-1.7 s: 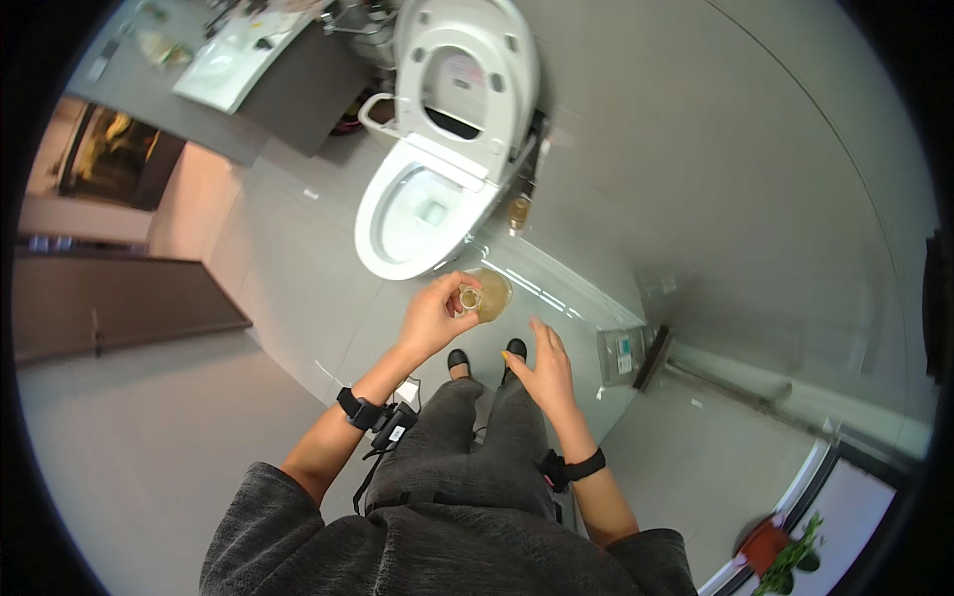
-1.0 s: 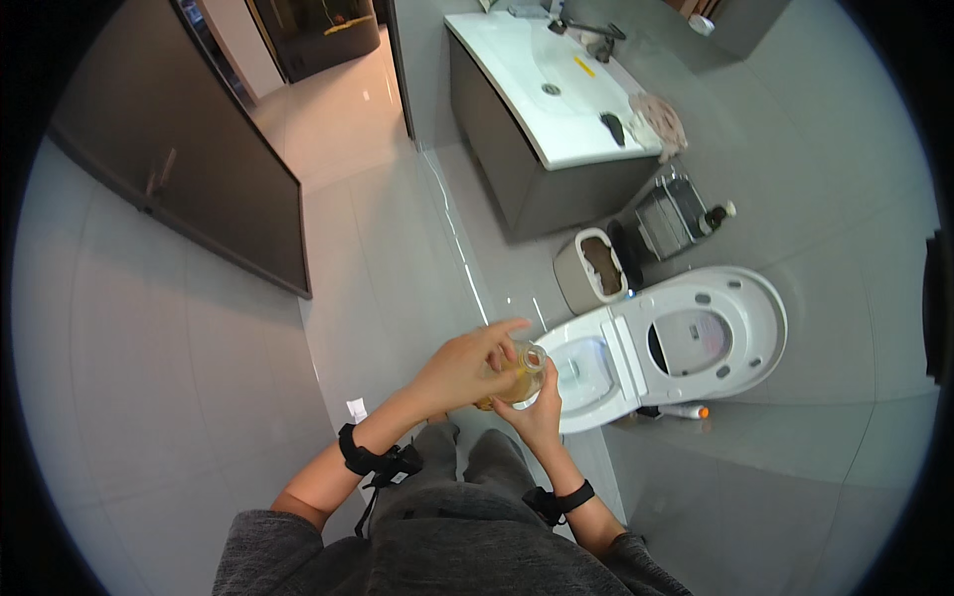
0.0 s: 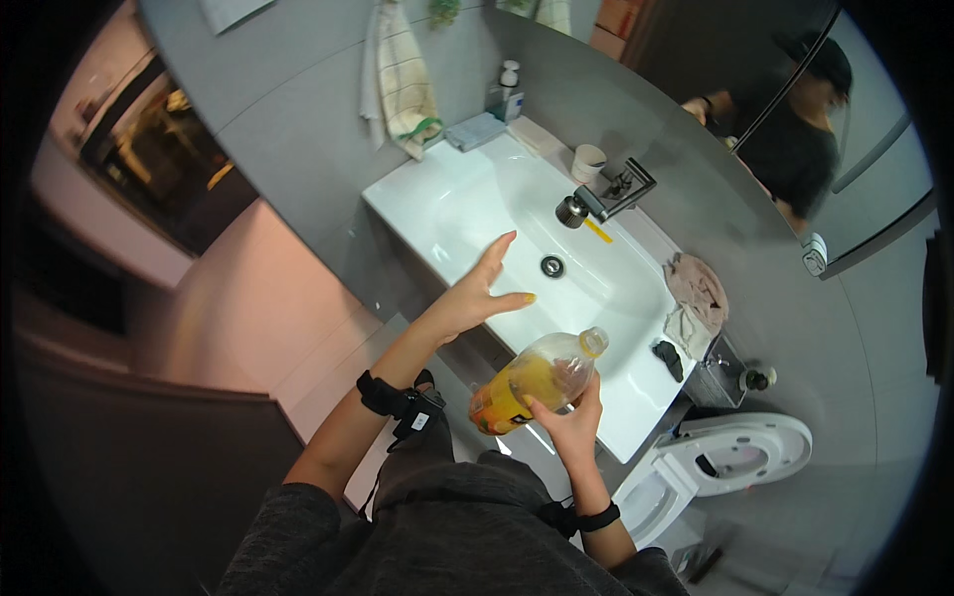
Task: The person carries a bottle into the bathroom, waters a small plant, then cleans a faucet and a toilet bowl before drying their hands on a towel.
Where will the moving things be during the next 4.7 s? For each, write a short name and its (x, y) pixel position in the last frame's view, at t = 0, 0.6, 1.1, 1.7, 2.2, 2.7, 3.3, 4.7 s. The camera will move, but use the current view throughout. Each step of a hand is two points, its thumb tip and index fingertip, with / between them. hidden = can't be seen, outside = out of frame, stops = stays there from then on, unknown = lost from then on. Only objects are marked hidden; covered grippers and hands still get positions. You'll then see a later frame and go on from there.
clear plastic bottle with yellow label: (537, 383) (595, 323) (639, 326) (639, 315) (630, 304) (616, 309) (606, 299) (517, 201)
left hand: (513, 290)/(502, 251) (555, 201)/(559, 213) (611, 199)/(628, 201) (615, 220)/(619, 226) (564, 229)/(564, 235) (570, 257)/(566, 268) (568, 255)/(564, 258) (502, 227)/(520, 184)
right hand: (525, 397)/(570, 357) (586, 325)/(637, 327) (624, 330)/(675, 337) (624, 318)/(682, 337) (609, 305)/(664, 317) (597, 312)/(651, 321) (588, 302)/(641, 311) (564, 247)/(561, 244)

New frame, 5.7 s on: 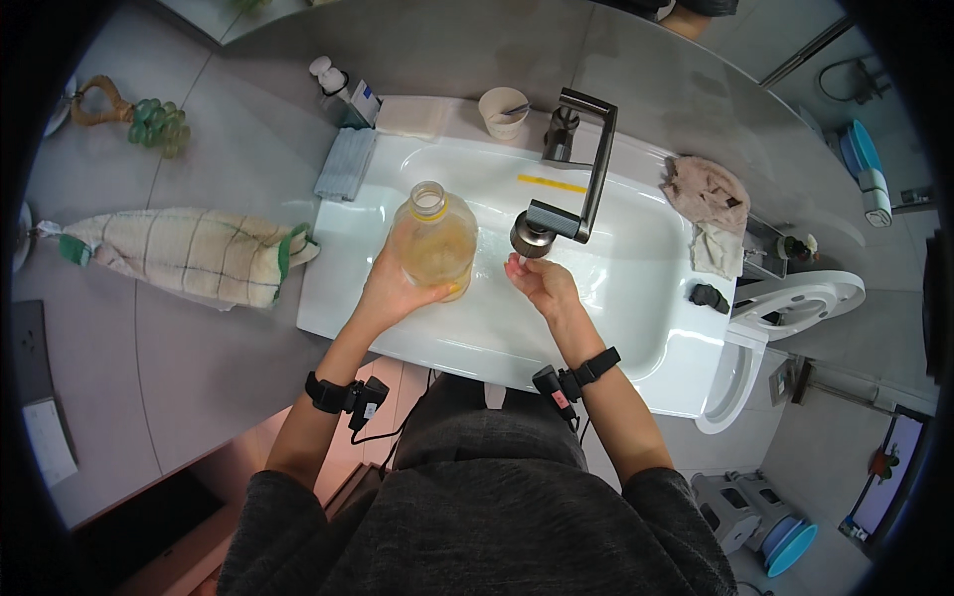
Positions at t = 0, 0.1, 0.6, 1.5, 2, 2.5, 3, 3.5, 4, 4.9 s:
clear plastic bottle with yellow label: (435, 243) (435, 243) (439, 248) (446, 246) (441, 240) (397, 218) (361, 227) (378, 234) (382, 268) (418, 282)
dark metal swivel faucet: (562, 218) (562, 218) (562, 218) (562, 218) (562, 218) (559, 214) (538, 183) (531, 144) (512, 138) (508, 153)
left hand: (448, 288)/(425, 223) (448, 286)/(428, 225) (453, 296)/(427, 226) (461, 292)/(436, 224) (454, 291)/(427, 221) (421, 271)/(380, 203) (377, 273)/(337, 205) (387, 281)/(349, 215) (389, 306)/(358, 248) (424, 321)/(393, 264)
right hand: (524, 261)/(519, 252) (527, 260)/(523, 253) (533, 262)/(527, 260) (536, 256)/(535, 256) (589, 162)/(578, 166) (543, 242)/(538, 230) (530, 198)/(518, 202) (495, 161)/(491, 152) (490, 146)/(485, 142) (515, 158)/(502, 151)

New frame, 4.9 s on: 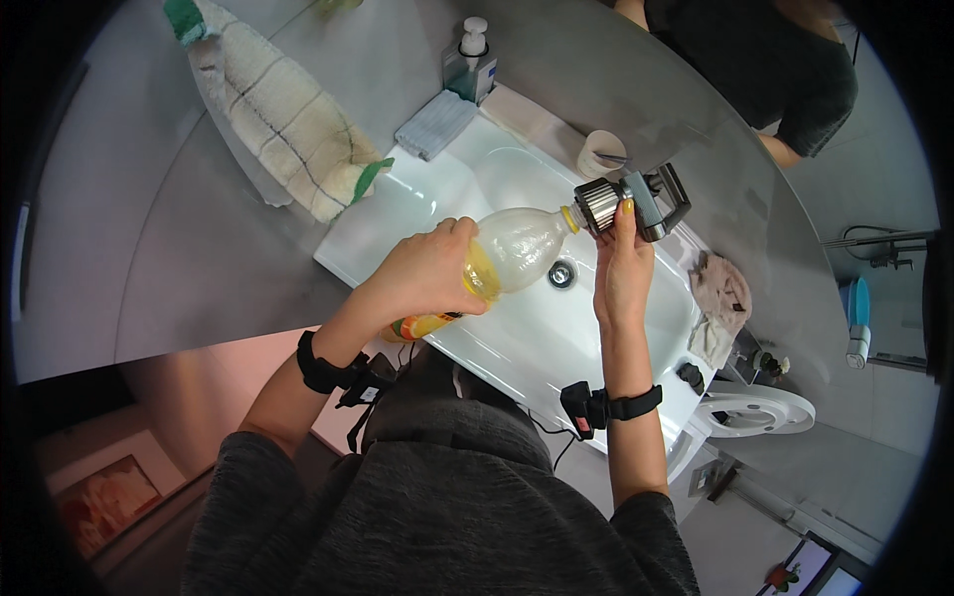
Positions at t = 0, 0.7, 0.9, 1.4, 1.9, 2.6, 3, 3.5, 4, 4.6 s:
clear plastic bottle with yellow label: (484, 265) (494, 282) stops
left hand: (476, 303)/(465, 238) (485, 321)/(472, 260) (485, 319)/(473, 256) (485, 318)/(475, 255) (487, 320)/(475, 256) (485, 318)/(473, 255) (486, 317)/(474, 254) (484, 317)/(473, 253) stops
right hand: (626, 204)/(611, 191) (619, 249)/(616, 242) (663, 243)/(668, 236) (664, 249)/(661, 247) (651, 251)/(650, 255) (629, 275)/(643, 275) (581, 293)/(597, 265) (571, 294)/(578, 280) (626, 271)/(617, 275) (597, 226)/(597, 210)

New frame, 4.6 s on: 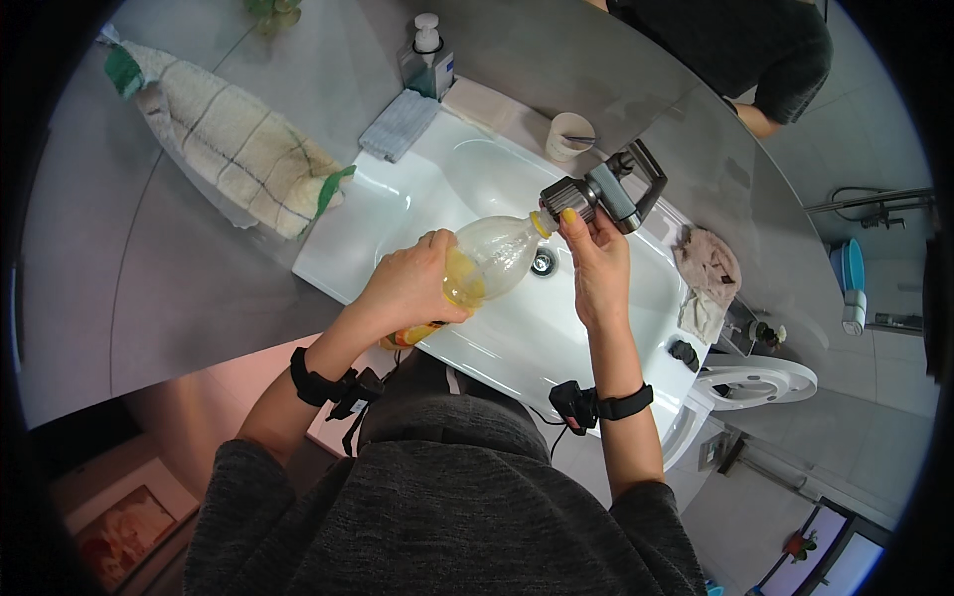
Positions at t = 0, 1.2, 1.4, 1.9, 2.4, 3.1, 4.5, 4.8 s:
right hand: (564, 212)/(565, 196) (564, 217)/(567, 199) (562, 218)/(567, 198) (578, 226)/(577, 206) (622, 241)/(632, 226) (626, 233)/(625, 226) stops

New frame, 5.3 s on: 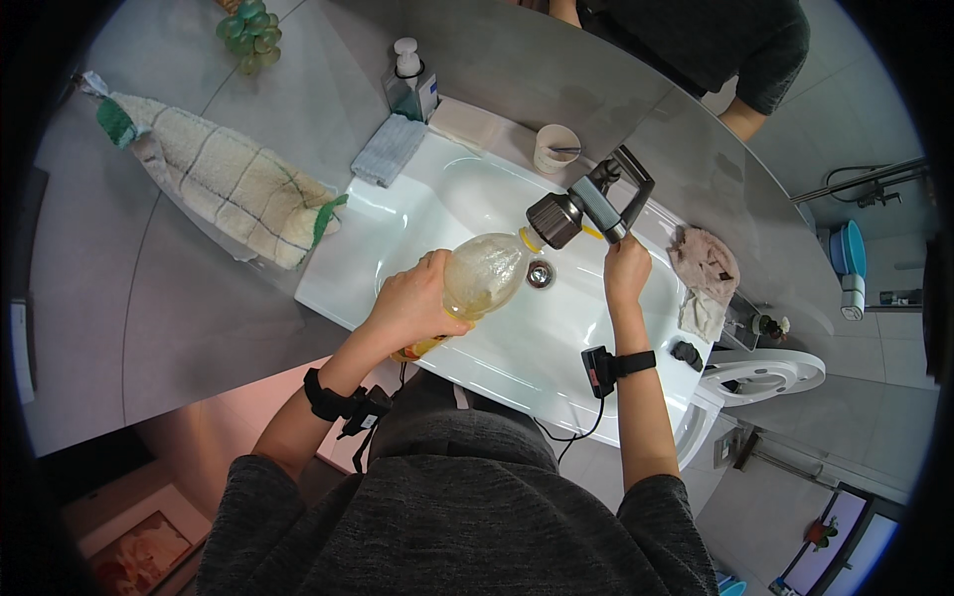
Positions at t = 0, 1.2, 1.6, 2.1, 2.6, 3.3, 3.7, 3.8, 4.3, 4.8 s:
clear plastic bottle with yellow label: (470, 285) (465, 288) (467, 289) (472, 286) (470, 287) (471, 287) (462, 288) (453, 293) (426, 308) (471, 312)
left hand: (463, 325)/(443, 266) (462, 326)/(442, 264) (462, 325)/(443, 263) (465, 325)/(446, 263) (465, 325)/(446, 264) (463, 326)/(443, 264) (460, 328)/(438, 268) (454, 332)/(431, 272) (432, 349)/(404, 284) (467, 360)/(451, 287)
right hand: (616, 237)/(617, 228) (613, 232)/(616, 235) (613, 232)/(614, 237) (613, 232)/(613, 236) (613, 232)/(612, 234) (628, 217)/(633, 229) (586, 243)/(584, 246) (573, 247)/(574, 244) (535, 227)/(548, 205) (565, 321)/(582, 279)

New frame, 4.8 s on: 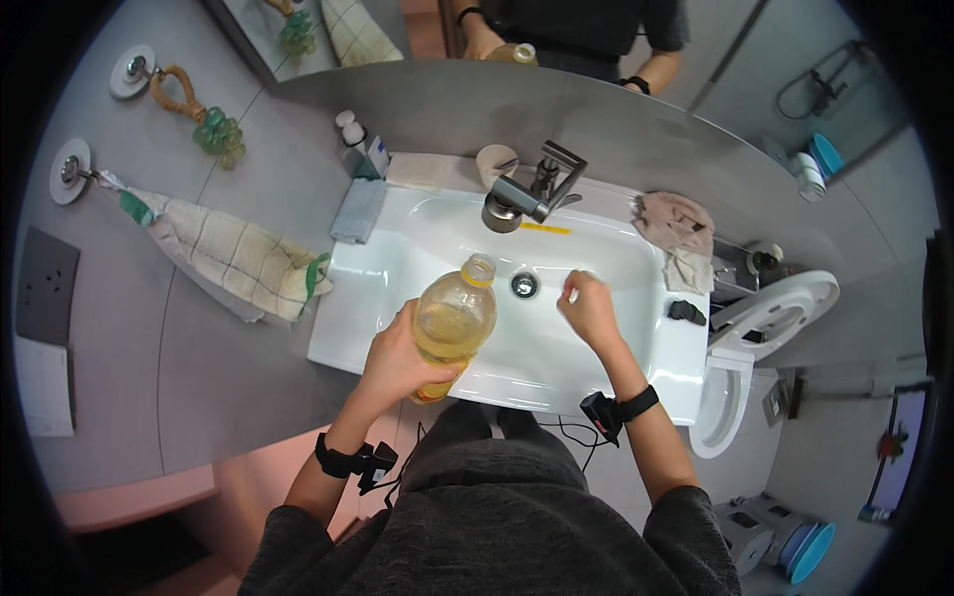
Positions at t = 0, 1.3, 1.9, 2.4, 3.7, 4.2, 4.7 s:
clear plastic bottle with yellow label: (452, 323) (771, 552) (826, 488) (821, 435) (733, 374) (734, 372) (753, 373)
left hand: (459, 366)/(429, 307) (732, 554)/(765, 520) (793, 499)/(817, 471) (806, 435)/(801, 419) (752, 394)/(750, 395) (749, 397)/(746, 398) (737, 418)/(728, 411)
right hand: (551, 316)/(553, 272) (783, 556)/(786, 553) (824, 493)/(829, 494) (810, 446)/(817, 442) (726, 380)/(731, 374) (727, 377)/(733, 371) (751, 408)/(753, 403)

